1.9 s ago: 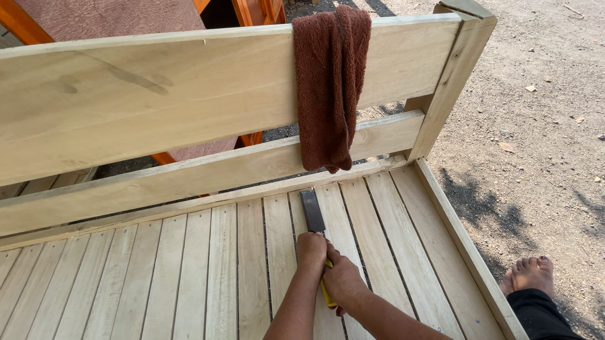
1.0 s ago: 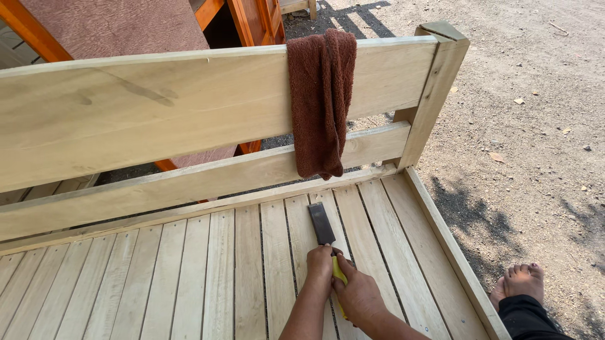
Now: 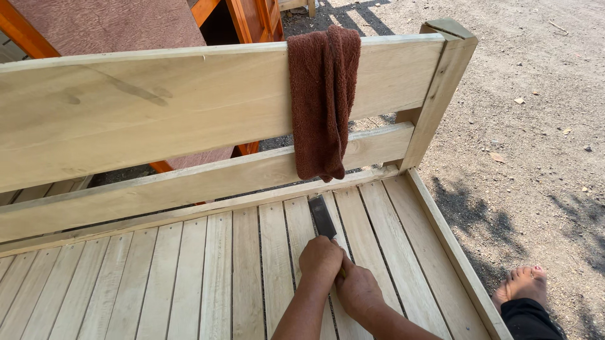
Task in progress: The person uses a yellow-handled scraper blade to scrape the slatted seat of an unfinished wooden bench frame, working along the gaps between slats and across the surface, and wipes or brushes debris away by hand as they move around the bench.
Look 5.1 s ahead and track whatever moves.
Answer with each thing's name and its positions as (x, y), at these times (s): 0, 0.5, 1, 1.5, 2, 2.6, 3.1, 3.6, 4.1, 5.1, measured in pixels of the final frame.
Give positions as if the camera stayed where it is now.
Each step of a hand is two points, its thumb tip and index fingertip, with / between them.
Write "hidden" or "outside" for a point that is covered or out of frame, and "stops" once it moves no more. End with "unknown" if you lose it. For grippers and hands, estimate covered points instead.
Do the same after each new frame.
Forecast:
yellow-handled scraper blade: (331, 242) (330, 242) (326, 242) (331, 238) (377, 225) (322, 223) (347, 221) (359, 220) (336, 222) (358, 220)
left hand: (334, 239)/(330, 252) (332, 239)/(331, 251) (326, 233)/(324, 244) (334, 229)/(332, 237) (376, 216)/(381, 219) (324, 211)/(328, 215) (349, 207)/(349, 216) (362, 209)/(361, 217) (339, 212)/(340, 220) (356, 219)/(357, 223)
right hand: (340, 273)/(339, 246) (338, 271)/(339, 245) (330, 266)/(331, 241) (342, 260)/(344, 241) (378, 239)/(374, 232) (332, 233)/(328, 222) (351, 231)/(342, 223) (363, 233)/(357, 224) (347, 235)/(338, 225) (363, 234)/(350, 226)

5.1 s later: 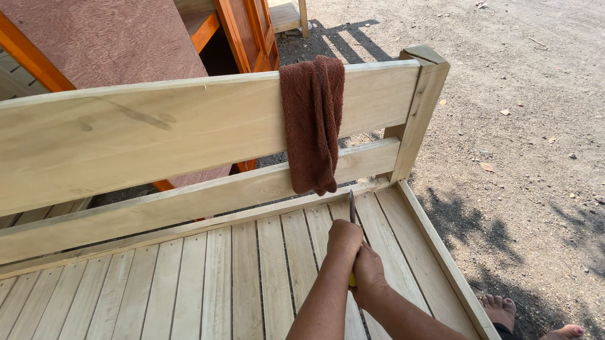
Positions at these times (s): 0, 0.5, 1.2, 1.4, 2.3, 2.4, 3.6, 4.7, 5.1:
yellow-handled scraper blade: (354, 231) (333, 239) (296, 238) (287, 233) (302, 211) (305, 212) (285, 217) (289, 214) (290, 214)
left hand: (352, 231)/(353, 234) (334, 236)/(335, 241) (303, 237)/(302, 238) (298, 229)/(293, 231) (316, 208)/(307, 211) (318, 208)/(310, 212) (299, 211)/(293, 218) stops
right hand: (358, 245)/(346, 237) (341, 255)/(326, 249) (379, 292)/(360, 232) (386, 303)/(363, 240) stops

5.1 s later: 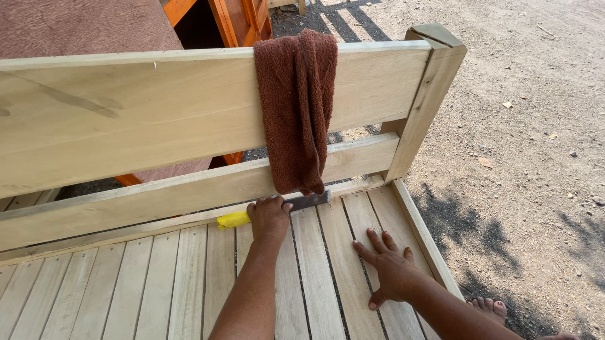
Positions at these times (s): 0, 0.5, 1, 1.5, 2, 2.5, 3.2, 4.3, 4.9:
yellow-handled scraper blade: (276, 209) (274, 209) (271, 211) (275, 211) (283, 209) (322, 198) (278, 218) (308, 237) (305, 256)
left hand: (289, 204)/(283, 209) (288, 205)/(281, 209) (287, 206)/(281, 212) (290, 204)/(284, 210) (295, 203)/(288, 209) (337, 193)/(327, 196) (290, 209)/(283, 213) (307, 231)/(307, 232) (302, 251)/(308, 247)

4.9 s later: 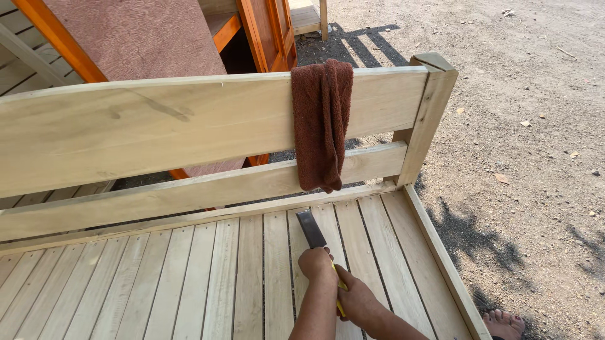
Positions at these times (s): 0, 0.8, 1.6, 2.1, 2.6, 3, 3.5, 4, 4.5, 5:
yellow-handled scraper blade: (322, 255) (329, 261) (328, 256) (328, 258) (334, 243) (331, 251) (328, 253) (327, 257) (327, 254) (327, 250)
left hand: (320, 251)/(325, 249) (326, 258)/(330, 256) (328, 256)/(317, 239) (329, 254)/(318, 242) (335, 236)/(324, 222) (332, 247)/(321, 232) (328, 248)/(319, 235) (329, 254)/(319, 240) (329, 246)/(318, 230) (329, 247)/(319, 231)
right hand: (332, 286)/(335, 266) (328, 295)/(337, 268) (326, 303)/(334, 290) (332, 305)/(340, 282) (335, 287)/(344, 268) (338, 294)/(343, 273) (331, 296)/(337, 279) (329, 306)/(340, 281) (321, 303)/(342, 276) (321, 300)/(342, 272)

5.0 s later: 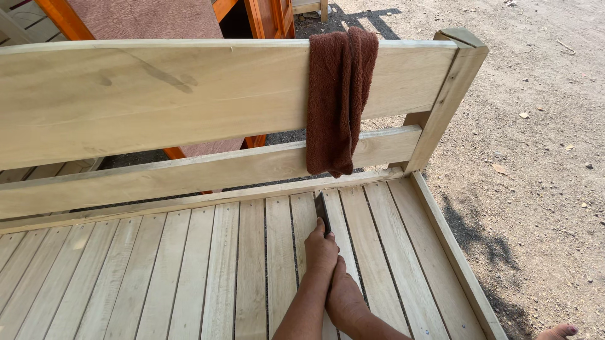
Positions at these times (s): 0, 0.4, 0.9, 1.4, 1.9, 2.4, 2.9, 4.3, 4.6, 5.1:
yellow-handled scraper blade: (328, 237) (326, 231) (326, 233) (329, 236) (327, 230) (331, 249) (321, 241) (308, 236) (309, 234) (311, 251)
left hand: (330, 234)/(320, 217) (328, 221)/(316, 204) (328, 230)/(318, 217) (280, 238)/(260, 224) (283, 237)/(262, 224) (273, 251)/(269, 234) (277, 253)/(271, 234) (279, 252)/(272, 235) (280, 255)/(271, 236) (276, 252)/(267, 234)
right hand: (323, 287)/(344, 259) (318, 281)/(343, 248) (330, 277)/(337, 239) (333, 261)/(332, 255) (336, 251)/(325, 255) (342, 269)/(341, 267) (330, 260)/(328, 257) (312, 255)/(311, 255) (312, 253)/(314, 253) (320, 282)/(331, 269)

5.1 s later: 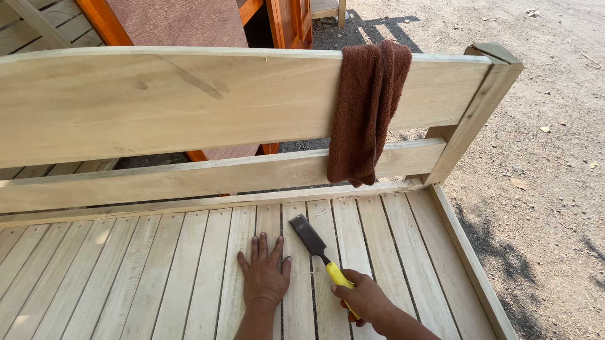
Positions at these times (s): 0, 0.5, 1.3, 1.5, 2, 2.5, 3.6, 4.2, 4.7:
yellow-handled scraper blade: (324, 259) (321, 252) (330, 256) (329, 257) (328, 261) (327, 251) (315, 247) (320, 271) (310, 292)
left hand: (289, 258)/(280, 239) (289, 261)/(277, 240) (293, 272)/(276, 244) (293, 268)/(277, 242) (295, 263)/(278, 236) (296, 261)/(278, 236) (302, 297)/(279, 260) (302, 289)/(285, 256) (294, 299)/(288, 265)
right hand: (333, 291)/(343, 277) (351, 284)/(343, 257) (372, 269)/(351, 253) (373, 272)/(353, 257) (363, 285)/(352, 266) (345, 265)/(346, 251) (339, 258)/(335, 244) (331, 289)/(336, 273) (323, 313)/(319, 287)

